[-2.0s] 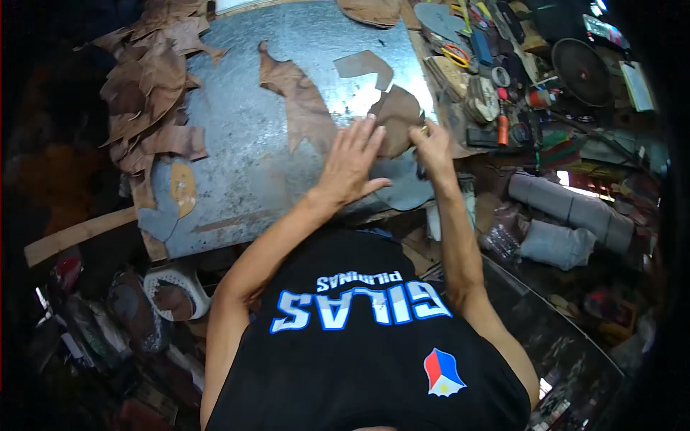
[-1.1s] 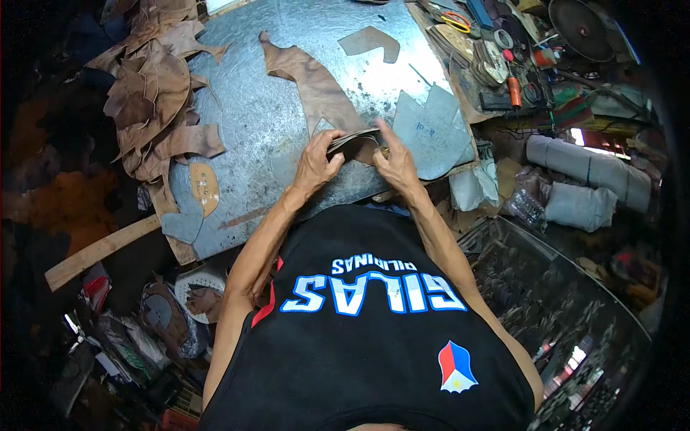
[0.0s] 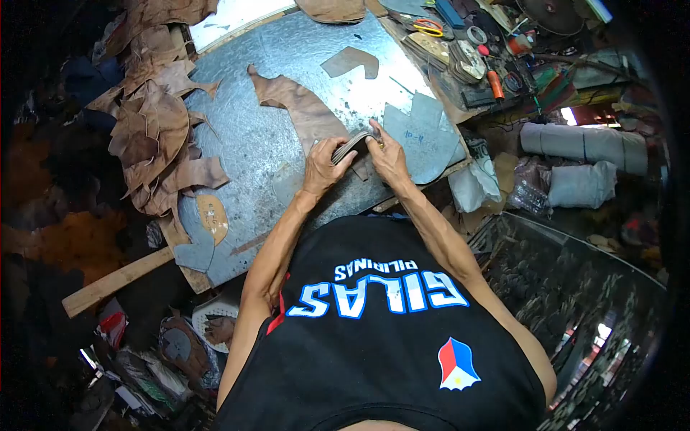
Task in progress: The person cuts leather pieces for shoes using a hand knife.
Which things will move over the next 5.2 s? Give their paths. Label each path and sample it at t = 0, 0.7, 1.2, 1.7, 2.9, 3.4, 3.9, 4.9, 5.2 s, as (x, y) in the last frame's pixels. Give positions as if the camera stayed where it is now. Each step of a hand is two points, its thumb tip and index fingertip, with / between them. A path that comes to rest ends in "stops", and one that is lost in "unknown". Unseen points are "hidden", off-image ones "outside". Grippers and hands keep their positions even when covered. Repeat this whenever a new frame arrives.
stack of brown leather cutouts: (353, 147) (349, 148) (346, 144) (342, 137) (335, 152) (326, 154) (329, 159) (357, 149) (367, 149)
hand knife: (379, 142) hidden hidden hidden (370, 161) (359, 180) (365, 172) (390, 157) (397, 155)
left hand: (353, 153)/(344, 141) (337, 156)/(338, 140) (340, 152)/(339, 138) (325, 136)/(330, 129) (319, 131)/(323, 127) (307, 142)/(318, 135) (313, 138)/(336, 140) (331, 130)/(354, 133) (340, 130)/(364, 136)
right hand: (367, 142)/(368, 124) (368, 150)/(364, 135) (364, 146)/(359, 128) (354, 156)/(361, 127) (356, 164)/(355, 147) (346, 174)/(348, 146) (337, 174)/(337, 154) (369, 158)/(361, 145) (378, 156)/(369, 143)

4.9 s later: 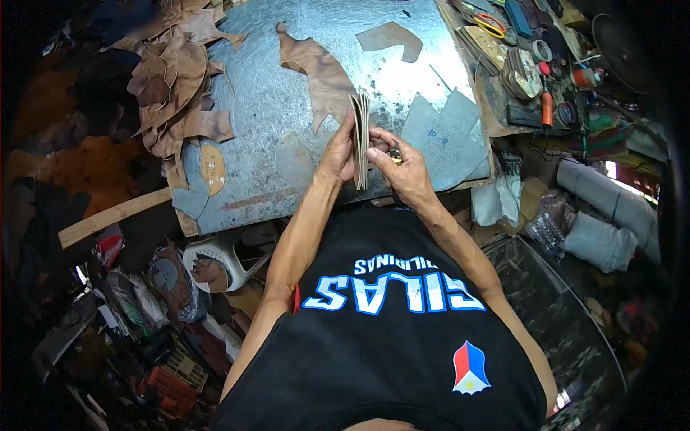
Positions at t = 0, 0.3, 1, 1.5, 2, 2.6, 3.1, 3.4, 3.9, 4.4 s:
stack of brown leather cutouts: (360, 140) (369, 143) (402, 135) (403, 148) (429, 120) (484, 48) (478, 49) stops
hand knife: (396, 157) (405, 157) (437, 150) (438, 123) (470, 108) (517, 78) (440, 80) (369, 91) (351, 89) (361, 167)
long irregular brown leather piece: (325, 78) (325, 78) (325, 78) (325, 78) (325, 78) (325, 78) (325, 78) (325, 78) (330, 106) (330, 114)
small rounded grey pattern template: (293, 159) (293, 159) (293, 159) (293, 159) (293, 159) (293, 159) (293, 159) (292, 153) (291, 167) (317, 171)
left hand: (342, 110)/(367, 119) (353, 112)/(378, 125) (391, 101)/(409, 111) (412, 122)/(405, 128) (415, 111)/(412, 105) (350, 105)/(338, 95) (299, 141)/(279, 124) (319, 169)/(294, 143) (294, 189)/(292, 168) (304, 182)/(298, 164)
right hand: (370, 154)/(369, 135) (382, 153)/(378, 135) (419, 142)/(415, 126) (430, 122)/(424, 112) (455, 106)/(450, 103) (502, 54)/(505, 58) (484, 61)/(485, 58) (367, 95)/(366, 77) (348, 100)/(344, 83) (357, 170)/(355, 152)

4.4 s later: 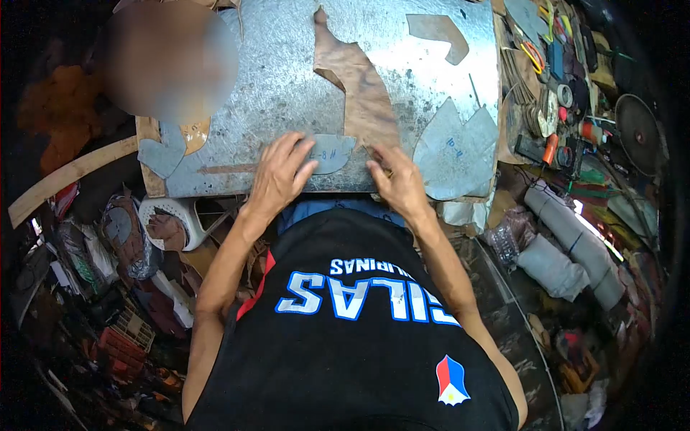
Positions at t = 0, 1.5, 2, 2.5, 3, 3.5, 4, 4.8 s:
hand knife: (378, 162) hidden hidden (407, 180) (397, 170) (399, 171) (398, 170) (409, 182)
long irregular brown leather piece: (364, 95) (374, 121) (372, 124) (366, 80) stops
small rounded grey pattern template: (327, 153) (339, 161) (355, 164) (380, 136) (372, 129) stops
left hand: (310, 163)/(307, 140) (381, 97)/(400, 93) (379, 95)/(388, 101) (349, 125)/(351, 92) (353, 144)/(352, 101) (353, 143)/(353, 104) (353, 144)/(348, 101) (353, 143)/(356, 126)
right hand: (373, 163)/(375, 143) (333, 192)/(358, 165) (365, 204)/(375, 186) (397, 172)/(400, 153) (387, 167)/(394, 138) (387, 167)/(391, 140) (389, 167)/(392, 142) (394, 171)/(396, 151)

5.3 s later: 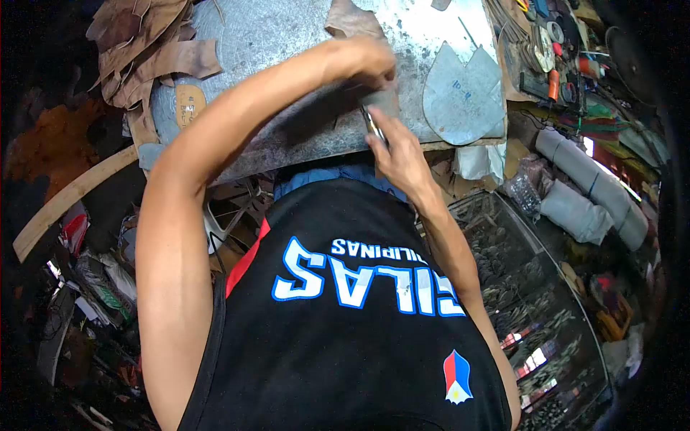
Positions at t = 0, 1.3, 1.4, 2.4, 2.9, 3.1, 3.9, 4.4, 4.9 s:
hand knife: (374, 126) (355, 104) (357, 103) (373, 121) (385, 126) (389, 124) (407, 118) (422, 117) (410, 173)
left hand: (383, 89)/(377, 82) (418, 109)/(391, 85) (418, 110)/(392, 82) (369, 84)/(388, 75) (369, 83)/(384, 74) (370, 90)/(383, 85) unknown
right hand: (372, 136)/(376, 111) (351, 103)/(354, 92) (354, 107)/(355, 94) (375, 127)/(374, 112) (390, 129)/(385, 116) (397, 128)/(388, 116) (421, 121)/(409, 113) (433, 123)/(423, 115) (394, 170)/(396, 172)

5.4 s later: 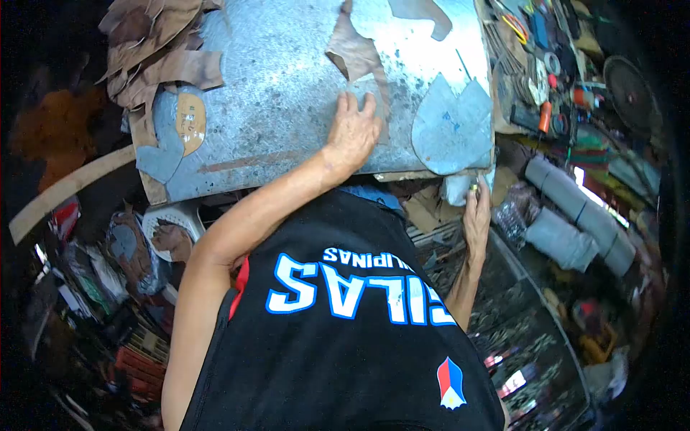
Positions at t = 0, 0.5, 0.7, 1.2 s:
hand knife: (474, 191) (355, 79) stops
right hand: (469, 191)/(473, 181) (365, 78)/(353, 73) stops

